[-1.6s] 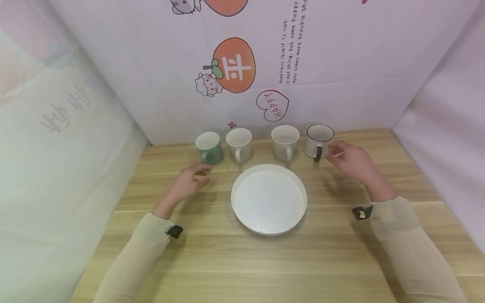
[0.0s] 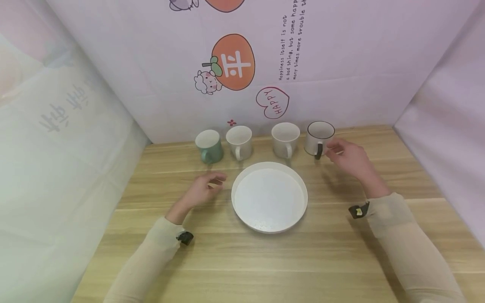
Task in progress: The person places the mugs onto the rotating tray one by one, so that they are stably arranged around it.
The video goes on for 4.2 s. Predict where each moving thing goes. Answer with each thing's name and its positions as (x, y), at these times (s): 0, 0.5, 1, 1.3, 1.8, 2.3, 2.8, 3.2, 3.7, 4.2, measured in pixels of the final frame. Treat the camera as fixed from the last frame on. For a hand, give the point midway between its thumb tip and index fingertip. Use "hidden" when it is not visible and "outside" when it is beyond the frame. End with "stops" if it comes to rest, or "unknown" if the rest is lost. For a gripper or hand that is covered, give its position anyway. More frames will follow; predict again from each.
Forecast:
left hand: (229, 182) (232, 183) (234, 184) (235, 185) stops

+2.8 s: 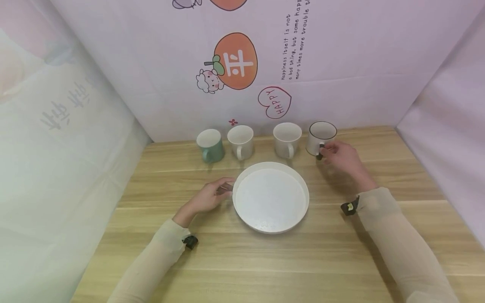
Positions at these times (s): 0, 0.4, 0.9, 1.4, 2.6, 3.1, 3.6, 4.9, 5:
right hand: (326, 149) (327, 149) (330, 148) (330, 148) (332, 150) (333, 150) (332, 152) (337, 151) (338, 151)

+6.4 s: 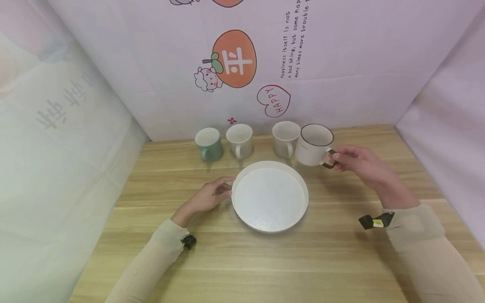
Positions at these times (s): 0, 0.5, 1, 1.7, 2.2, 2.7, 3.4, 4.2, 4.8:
white mug with dark rim and handle: (314, 145) (308, 147) (300, 152) (286, 158) (275, 163) (264, 167) (254, 171) (253, 174) (252, 175)
right hand: (336, 157) (331, 160) (325, 163) (310, 167) (300, 171) (289, 174) (279, 177) (278, 179) (277, 171)

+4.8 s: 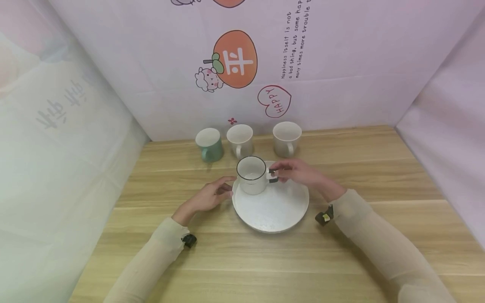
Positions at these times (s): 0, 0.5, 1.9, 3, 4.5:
right hand: (278, 172) (275, 168) (284, 160) (297, 155) (301, 150)

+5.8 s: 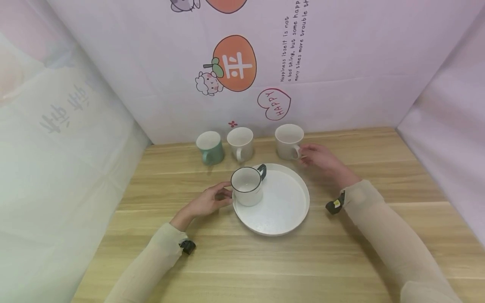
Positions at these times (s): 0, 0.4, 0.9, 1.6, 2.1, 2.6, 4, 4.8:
large plain white mug: (289, 141) (289, 142) (288, 142) (289, 142) (289, 141) (291, 143) (287, 155) (280, 168)
right hand: (303, 151) (300, 150) (299, 150) (300, 149) (302, 148) (304, 150) (308, 165) (303, 178)

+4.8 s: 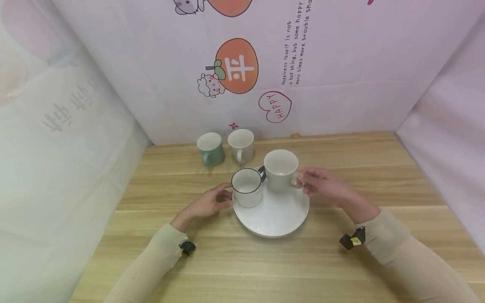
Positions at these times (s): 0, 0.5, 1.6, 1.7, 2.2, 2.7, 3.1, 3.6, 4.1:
right hand: (303, 180) (300, 184) (294, 179) (294, 179) (297, 174) (296, 173) (297, 171) (298, 168) (299, 167)

